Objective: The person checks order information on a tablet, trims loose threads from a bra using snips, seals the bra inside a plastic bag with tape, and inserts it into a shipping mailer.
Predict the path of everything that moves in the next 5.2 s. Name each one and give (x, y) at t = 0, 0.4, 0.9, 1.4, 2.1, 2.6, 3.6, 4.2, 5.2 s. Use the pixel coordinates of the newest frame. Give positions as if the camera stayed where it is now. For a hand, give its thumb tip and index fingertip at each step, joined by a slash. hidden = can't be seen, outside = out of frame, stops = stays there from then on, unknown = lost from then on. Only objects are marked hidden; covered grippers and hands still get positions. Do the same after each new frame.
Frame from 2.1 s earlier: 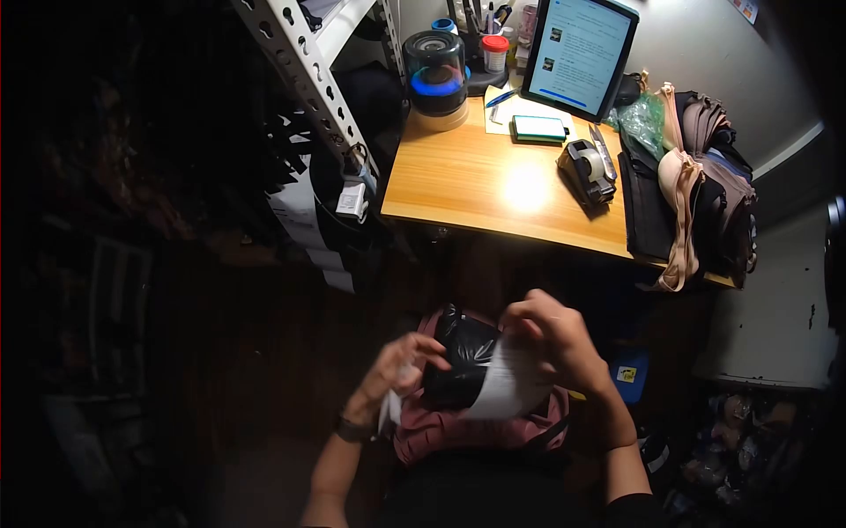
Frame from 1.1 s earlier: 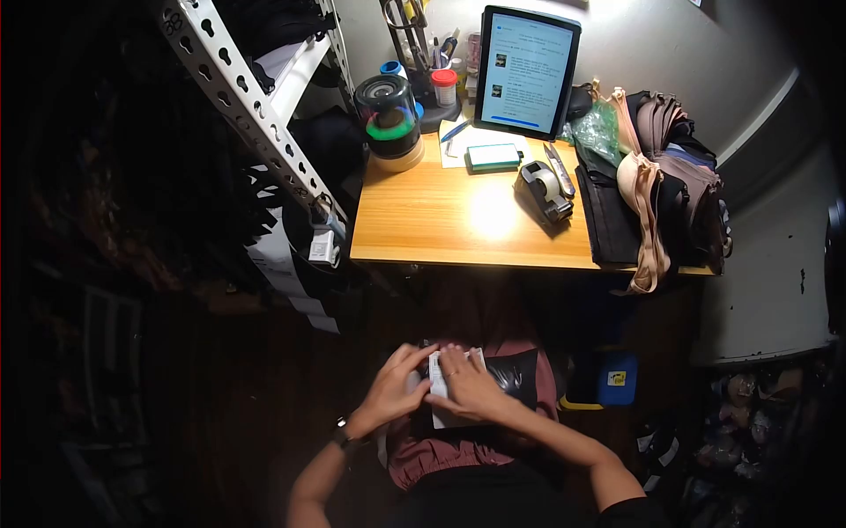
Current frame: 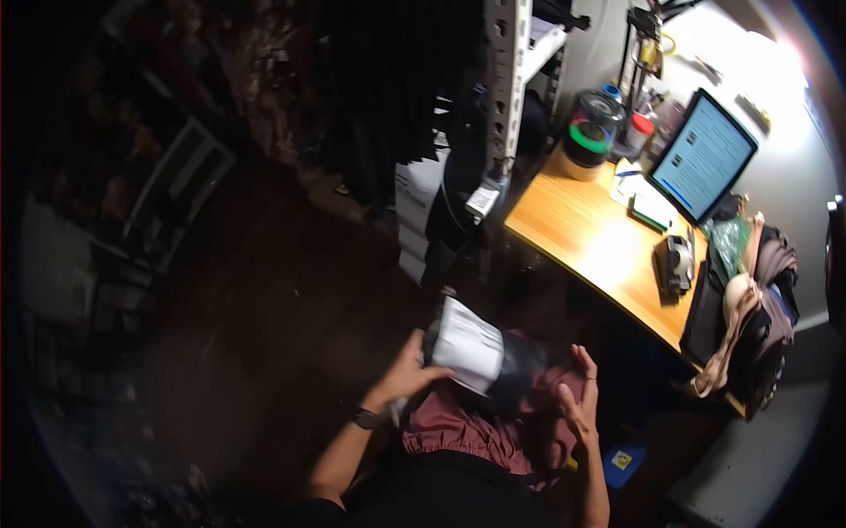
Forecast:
black plastic mailer package: (481, 356) (315, 302) (317, 311) stops
white shipping label: (468, 345) (313, 298) (320, 307) stops
white label backing paper: (397, 409) (357, 363) hidden hidden hidden hidden hidden hidden hidden
left hand: (455, 373)/(438, 332) (339, 312)/(335, 317) (588, 353)/(588, 342) (548, 398)/(557, 389) (533, 374)/(541, 351) stops
right hand: (559, 386)/(581, 349) (556, 376)/(564, 349) (599, 348)/(573, 331) (613, 421)/(612, 433) (686, 362)/(703, 343) (722, 208)/(718, 173) (705, 212)/(714, 178) (697, 215)/(708, 182) (698, 227)/(685, 204)

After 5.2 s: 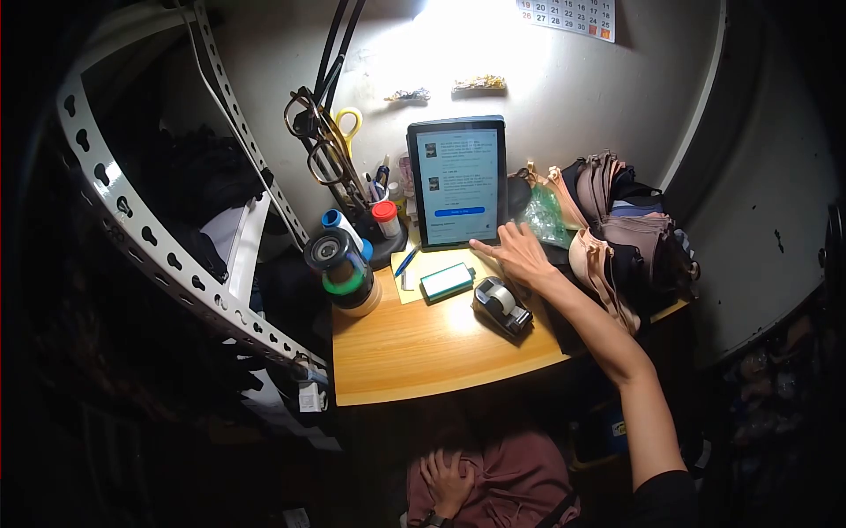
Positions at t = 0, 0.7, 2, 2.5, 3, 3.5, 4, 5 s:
long strip of shipping labels: (282, 407) (282, 407) (288, 416) outside (351, 526) outside (272, 442) (270, 384)
white shipping label: hidden hidden hidden (352, 519) (414, 482) (412, 514) (450, 486) (441, 471)
left hand: (468, 465)/(458, 453) (468, 466)/(459, 454) (258, 397)/(236, 393) outside/(318, 518) (351, 472)/(347, 488) (344, 487)/(321, 457) (238, 383)/(239, 366) (260, 317)/(260, 307)
right hand: (499, 246)/(473, 239) (699, 440)/(673, 422) outside (343, 513)/(302, 483) (378, 460)/(388, 459) (375, 489)/(378, 492) (411, 464)/(405, 456) (454, 452)/(442, 444)

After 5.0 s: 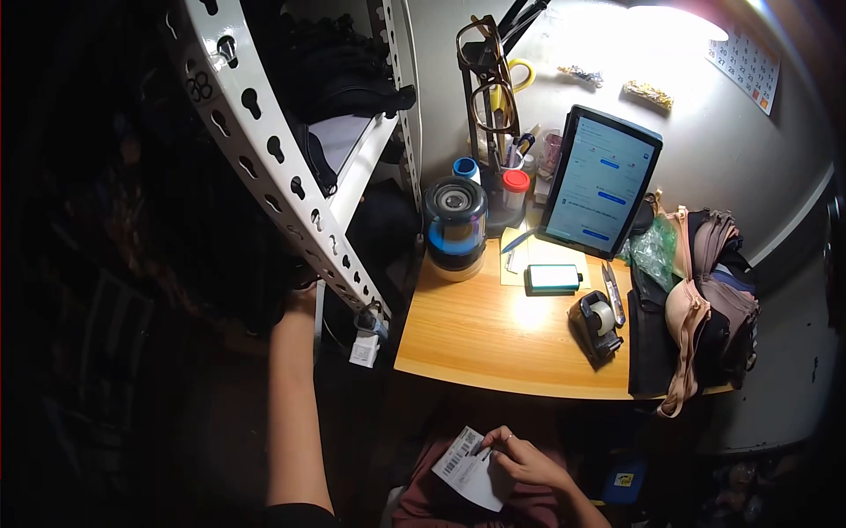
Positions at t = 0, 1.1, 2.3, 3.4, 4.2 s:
long strip of shipping labels: (319, 317) hidden (310, 296) stops
white shipping label: (473, 470) (456, 469) (541, 372) stops
left hand: (333, 242)/(336, 232) (315, 274)/(313, 263) (517, 415)/(526, 396) (548, 403)/(572, 380) (550, 404)/(574, 377)
right hand: (495, 455)/(485, 442) (482, 458)/(471, 452) (563, 381)/(574, 371) (592, 354)/(598, 307) (601, 262)/(607, 225)

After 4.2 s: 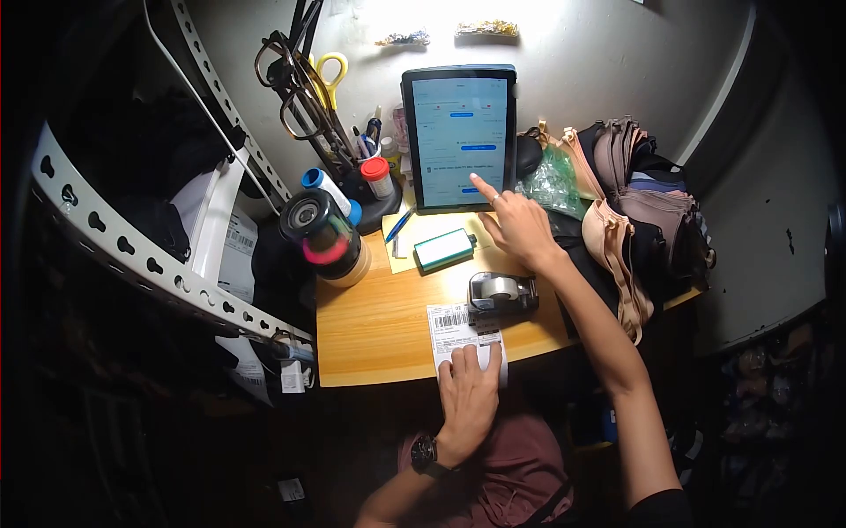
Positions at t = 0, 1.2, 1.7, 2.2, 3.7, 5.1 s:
metal thread snips: (518, 245) (518, 245) (518, 245) (518, 245) (517, 457) (441, 467)
beige padded bra: (605, 235) (605, 235) (606, 225) (606, 215) (466, 451) (441, 480)
left hand: (480, 376)/(493, 343) (481, 387)/(493, 345) (481, 387)/(494, 346) (483, 386)/(493, 348) (473, 483)/(479, 460) (419, 473)/(421, 460)
right hand: (485, 216)/(477, 177) (496, 218)/(468, 192) (505, 147)/(490, 109) (606, 172)/(607, 187) (524, 467)/(514, 438) (453, 475)/(446, 455)

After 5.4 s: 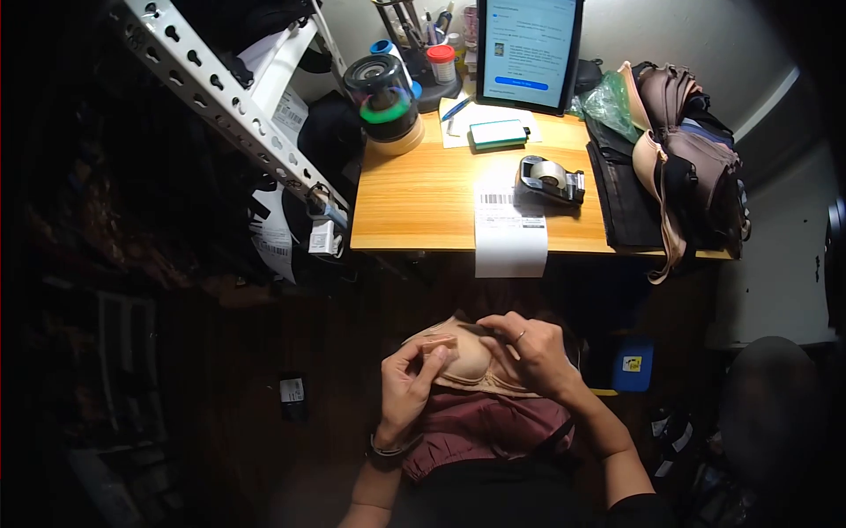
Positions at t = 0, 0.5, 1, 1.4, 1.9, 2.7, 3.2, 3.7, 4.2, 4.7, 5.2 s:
metal thread snips: (478, 329) (576, 345) (642, 387) (631, 340) (614, 379) (552, 428) (586, 429) (599, 404) (556, 370) (556, 377) (585, 366)
beige padded bra: (469, 359) (500, 360) (516, 353) (517, 344) (506, 342) (506, 342) (506, 342) (506, 342) (505, 341) (504, 337) (511, 354)
left hand: (443, 350)/(449, 335) (545, 341)/(530, 352) (529, 308)/(537, 320) (505, 336)/(503, 336) (549, 483)/(563, 459) (525, 445)/(560, 354) (525, 467)/(539, 433) (501, 424)/(503, 395) (442, 520)/(398, 440) (505, 392)/(491, 385) (527, 347)/(534, 335)
right hand: (486, 341)/(485, 321) (568, 349)/(568, 364) (630, 408)/(615, 398) (613, 346)/(609, 354) (633, 359)/(629, 333) (530, 412)/(552, 377) (567, 417)/(540, 378) (607, 417)/(616, 353) (553, 379)/(554, 355) (550, 383)/(560, 360) (579, 370)/(575, 352)

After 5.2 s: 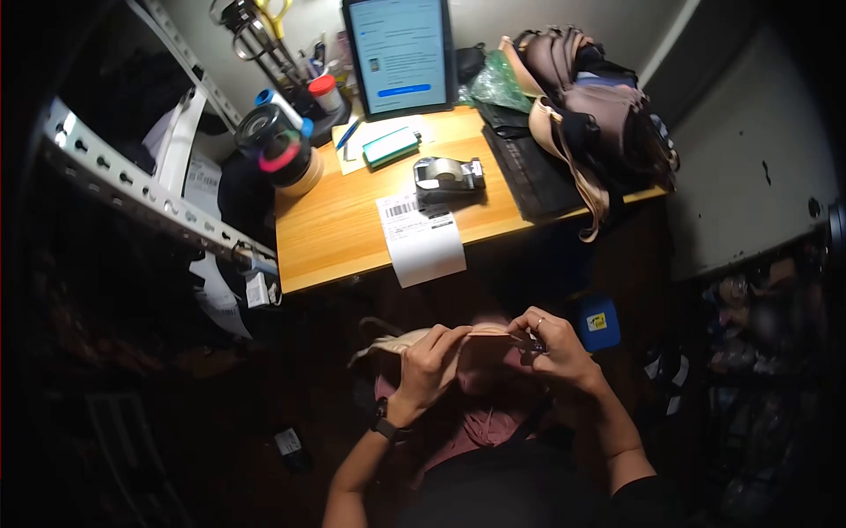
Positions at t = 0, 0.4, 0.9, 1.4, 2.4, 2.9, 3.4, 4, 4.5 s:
metal thread snips: (529, 343) (507, 345) (540, 331) (489, 363) (551, 338) (547, 325) (493, 358) (495, 352) (499, 344)
beige padded bra: (456, 351) (452, 378) (474, 384) (458, 390) (468, 380) (468, 387) (462, 390) (470, 384) (470, 382)
left hand: (464, 341)/(467, 329) (470, 363)/(466, 353) (477, 375)/(475, 365) (461, 378)/(462, 368) (451, 378)/(450, 370) (457, 381)/(458, 373) (468, 373)/(468, 362) (476, 369)/(475, 359) (463, 370)/(466, 354)
right hand: (526, 348)/(516, 333) (488, 361)/(483, 348) (527, 335)/(518, 316) (492, 371)/(489, 353) (527, 341)/(534, 348) (522, 334)/(523, 347) (499, 372)/(495, 340) (501, 366)/(498, 335) (506, 358)/(501, 327)

